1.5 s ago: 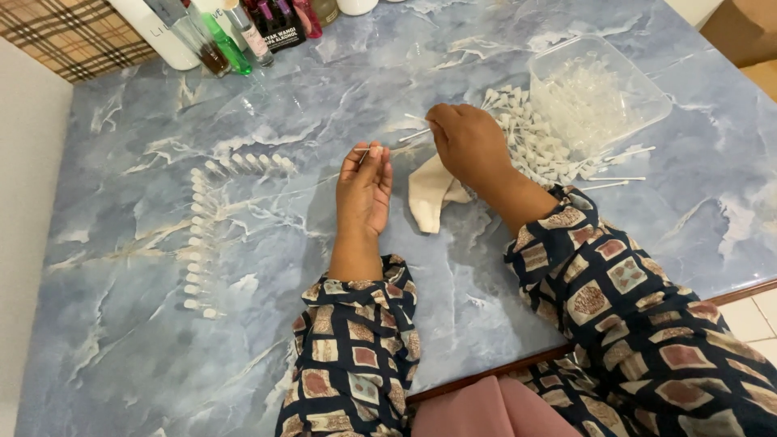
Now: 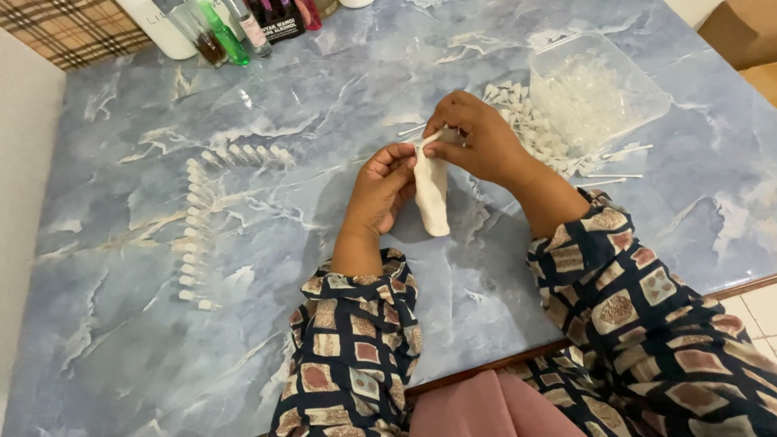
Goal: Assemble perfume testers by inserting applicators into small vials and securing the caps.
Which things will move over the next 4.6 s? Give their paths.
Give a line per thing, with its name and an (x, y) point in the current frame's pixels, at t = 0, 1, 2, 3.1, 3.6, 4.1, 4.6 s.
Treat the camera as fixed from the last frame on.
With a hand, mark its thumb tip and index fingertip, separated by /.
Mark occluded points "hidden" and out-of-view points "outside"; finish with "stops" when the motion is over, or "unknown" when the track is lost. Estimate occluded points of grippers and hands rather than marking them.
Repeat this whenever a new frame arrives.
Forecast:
cream wiping cloth: (431, 188) (424, 194) (432, 194) (433, 195) (440, 186) (434, 215) (437, 226)
small vial with white cap: (416, 151) (415, 149) (421, 154) (422, 158) (422, 154) (398, 159) (409, 157)
left hand: (418, 159)/(413, 149) (415, 159)/(414, 157) (426, 164)/(423, 161) (423, 163)/(418, 161) (426, 167)/(422, 155) (392, 157)/(387, 152) (405, 158)/(397, 154)
right hand: (424, 148)/(426, 132) (423, 157)/(421, 143) (429, 161)/(430, 153) (425, 162)/(426, 156) (438, 152)/(437, 145) (430, 181)/(431, 175) (418, 176)/(418, 143)

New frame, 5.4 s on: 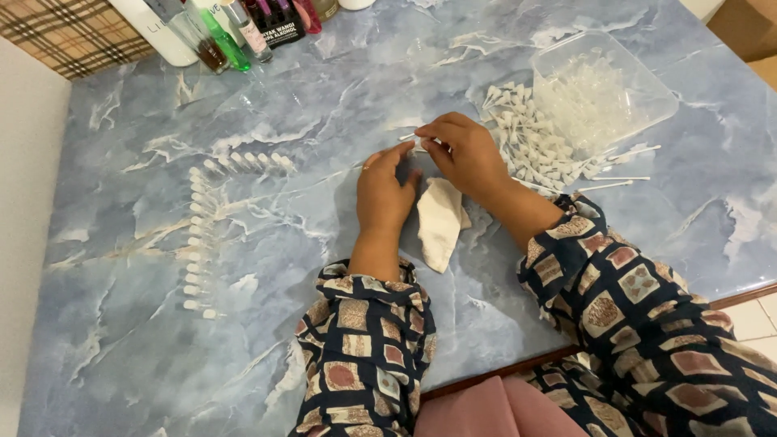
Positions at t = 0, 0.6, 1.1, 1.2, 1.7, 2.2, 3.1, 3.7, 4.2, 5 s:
left hand: (417, 173)/(412, 144) (420, 170)/(416, 164) (423, 164)/(416, 151) (428, 166)/(419, 152) (430, 162)/(430, 151) (408, 153)/(399, 138) (421, 153)/(425, 145) (421, 153)/(428, 144) (407, 151)/(418, 139) (419, 159)/(401, 141)
right hand: (427, 140)/(421, 132) (418, 153)/(412, 153) (423, 166)/(413, 131) (421, 169)/(411, 131) (425, 161)/(425, 120) (437, 152)/(425, 120) (431, 154)/(420, 121) (421, 160)/(416, 124) (416, 161)/(421, 123) (427, 157)/(417, 124)

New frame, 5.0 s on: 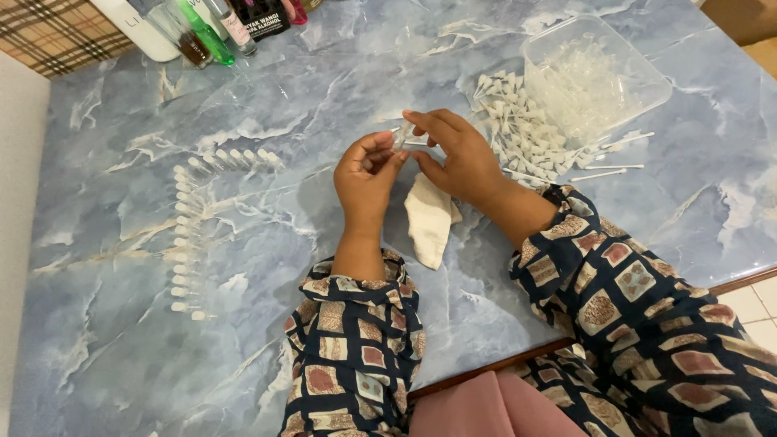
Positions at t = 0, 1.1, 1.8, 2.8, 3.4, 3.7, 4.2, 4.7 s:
small vial with white cap: (402, 135) (412, 140) (411, 140) (412, 142) (410, 144) (391, 144) (288, 167) (298, 170)
left hand: (408, 152)/(389, 134) (404, 147)/(407, 136) (405, 149)/(411, 138) (414, 156)/(405, 139) (413, 153)/(406, 138) (392, 160)/(385, 145) (293, 183)/(286, 176) (299, 185)/(294, 177)
right hand: (416, 150)/(405, 116) (409, 152)/(404, 119) (407, 152)/(407, 123) (413, 153)/(402, 125) (414, 146)/(410, 112) (394, 154)/(393, 129) (300, 174)/(293, 157) (308, 180)/(303, 164)

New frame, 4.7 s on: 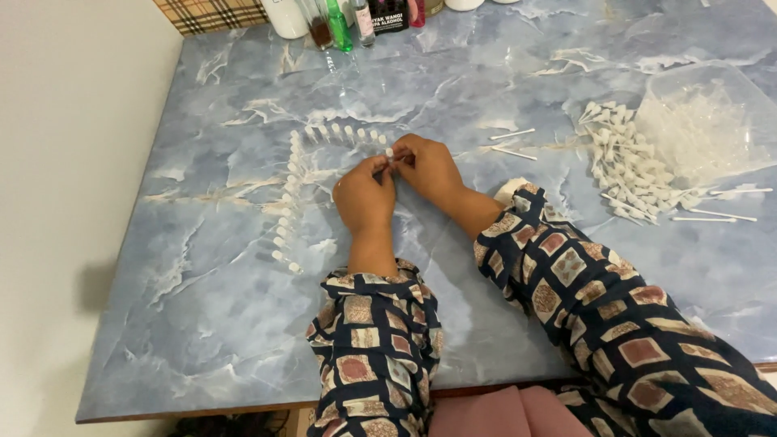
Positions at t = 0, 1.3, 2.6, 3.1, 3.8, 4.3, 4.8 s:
left hand: (387, 171)/(385, 162) (384, 170)/(384, 162) (389, 172)/(388, 159) (388, 172)/(389, 156) (387, 172)/(388, 156) (395, 134)/(391, 109) (509, 155)/(520, 136)
right hand: (395, 167)/(395, 152) (395, 170)/(397, 157) (398, 167)/(400, 153) (399, 166)/(401, 156) (401, 167)/(401, 152) (431, 129)/(423, 109) (503, 165)/(507, 157)

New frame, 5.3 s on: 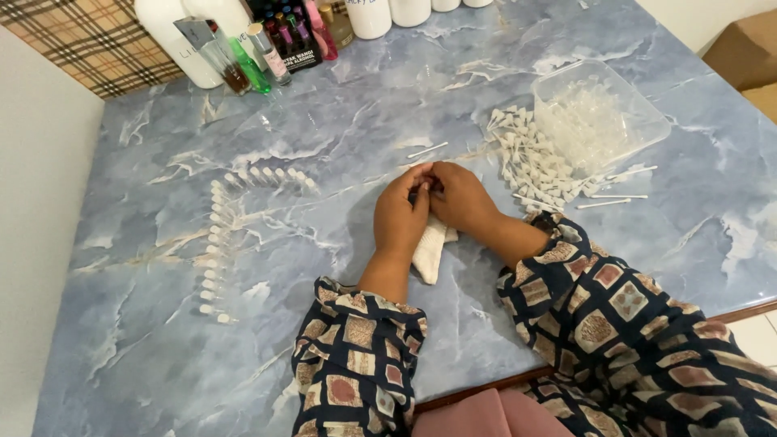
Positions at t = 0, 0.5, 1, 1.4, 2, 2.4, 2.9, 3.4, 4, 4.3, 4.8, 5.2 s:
small clear vial: hidden hidden hidden hidden (578, 97) (530, 110) (437, 158) (437, 168) (439, 169) (444, 170) (444, 168) (438, 167)
left hand: (427, 185)/(432, 162) (429, 188)/(434, 165) (565, 76)/(587, 41) (566, 122)/(571, 121) (571, 100)/(581, 81) (527, 107)/(524, 91) (433, 166)/(431, 159) (436, 175)/(433, 164) (439, 173)/(426, 160) (438, 174)/(438, 163) (439, 177)/(438, 163) (439, 179)/(423, 161)
right hand: (424, 195)/(429, 181) (426, 197)/(431, 182) (569, 79)/(564, 62) (583, 124)/(581, 117) (577, 110)/(582, 91) (534, 114)/(537, 94) (451, 167)/(439, 143) (443, 182)/(438, 152) (443, 180)/(442, 151) stops

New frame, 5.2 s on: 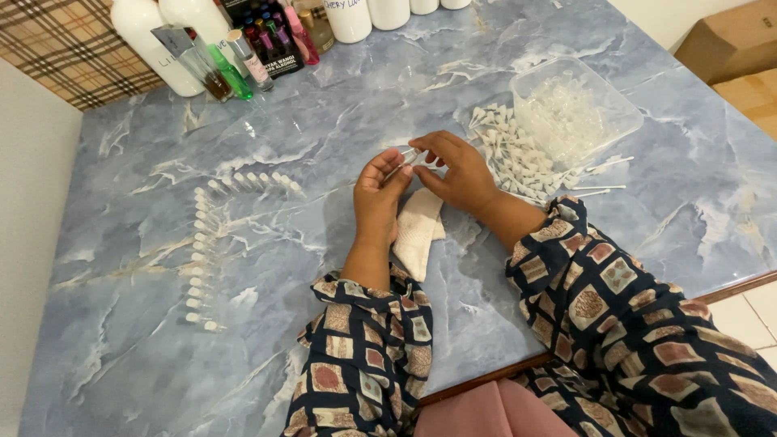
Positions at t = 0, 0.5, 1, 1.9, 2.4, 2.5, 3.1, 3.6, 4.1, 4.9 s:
left hand: (411, 168)/(395, 151) (399, 160)/(399, 153) (404, 160)/(411, 157) (404, 162)/(408, 150) (397, 159)/(398, 157) (394, 158)/(397, 158) (392, 160)/(400, 149) (394, 162)/(401, 152) (415, 170)/(404, 153) (401, 167)/(402, 147)

